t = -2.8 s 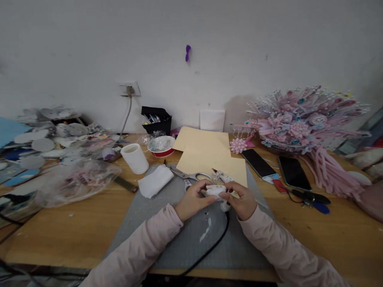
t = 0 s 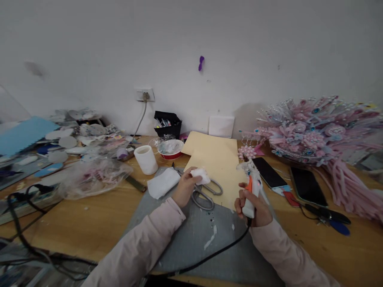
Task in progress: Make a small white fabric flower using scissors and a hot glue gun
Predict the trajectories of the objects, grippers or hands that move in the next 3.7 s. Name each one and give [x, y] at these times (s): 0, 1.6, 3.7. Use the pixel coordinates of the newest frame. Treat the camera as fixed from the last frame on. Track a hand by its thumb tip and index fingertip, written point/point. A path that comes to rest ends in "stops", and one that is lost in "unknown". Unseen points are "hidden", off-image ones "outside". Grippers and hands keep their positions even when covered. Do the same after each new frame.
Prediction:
small white fabric piece: [200, 175] [195, 182] [196, 182]
white hot glue gun: [253, 182] [236, 208] [233, 208]
left hand: [202, 178]/[200, 172] [195, 186]/[196, 180] [197, 187]/[198, 182]
right hand: [245, 189]/[241, 185] [227, 216]/[224, 215] [227, 218]/[225, 222]

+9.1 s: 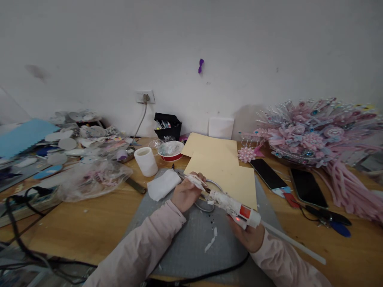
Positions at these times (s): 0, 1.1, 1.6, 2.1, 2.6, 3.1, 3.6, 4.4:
small white fabric piece: [194, 182] [211, 186] [220, 200] [221, 203] [222, 205] [223, 201] [224, 201] [224, 209]
white hot glue gun: [235, 209] [240, 190] stops
left hand: [195, 185]/[194, 181] [213, 187]/[210, 184] [220, 203]/[222, 197] [222, 209]/[222, 202] [224, 210]/[220, 205] [222, 206]/[220, 200] [220, 207]/[218, 199] [219, 211]/[214, 207]
right hand: [230, 217]/[226, 220] [232, 192]/[244, 209] [230, 214]/[227, 196] [227, 208]/[227, 206] [227, 208]/[228, 210] [228, 204]/[232, 207] [229, 204]/[229, 204] [228, 213]/[229, 213]

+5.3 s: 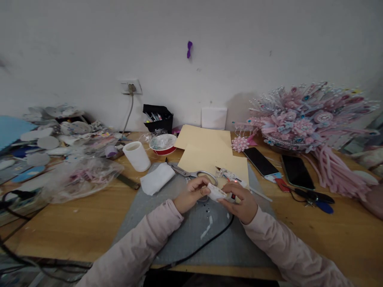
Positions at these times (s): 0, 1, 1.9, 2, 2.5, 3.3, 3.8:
small white fabric piece: [216, 193] [216, 199] [214, 202] [214, 202] [217, 193] [216, 191] [216, 188]
left hand: [212, 190]/[211, 190] [217, 194]/[213, 195] [216, 196]/[213, 195] [216, 196]/[213, 195] [213, 195]/[211, 192] [210, 188]/[209, 195] [207, 181]/[207, 197]
right hand: [218, 198]/[220, 197] [231, 180]/[230, 183] [219, 198]/[222, 202] [219, 197]/[222, 202] [225, 191]/[225, 194] [223, 190]/[228, 203] [222, 188]/[227, 202]

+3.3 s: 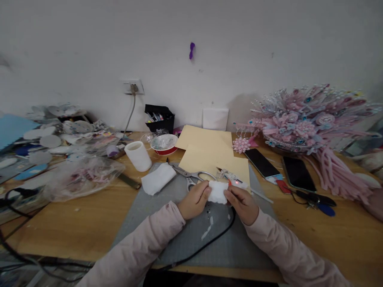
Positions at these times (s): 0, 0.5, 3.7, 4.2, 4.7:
small white fabric piece: [218, 192] [218, 189] [207, 181] stops
left hand: [211, 188]/[210, 196] [209, 182]/[208, 198] [204, 173]/[205, 188] stops

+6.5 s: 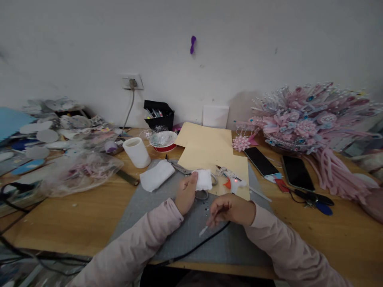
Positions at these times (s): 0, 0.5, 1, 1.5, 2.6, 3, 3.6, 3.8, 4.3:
small white fabric piece: [203, 180] [214, 190] [212, 192] [212, 191] [210, 181] [212, 182] [211, 180] [209, 178] [208, 181]
left hand: [196, 173]/[200, 187] [209, 189]/[209, 197] [218, 196]/[210, 202] [220, 196]/[211, 202] [210, 184]/[207, 182] [215, 188]/[213, 182] [216, 185]/[213, 179] stops
right hand: [212, 221]/[214, 215] [216, 192]/[220, 189] [215, 191]/[219, 193] [217, 189]/[219, 192] [215, 187]/[216, 178] [216, 187]/[219, 184] [217, 186]/[220, 185] [217, 185]/[219, 173] [217, 184]/[216, 182]

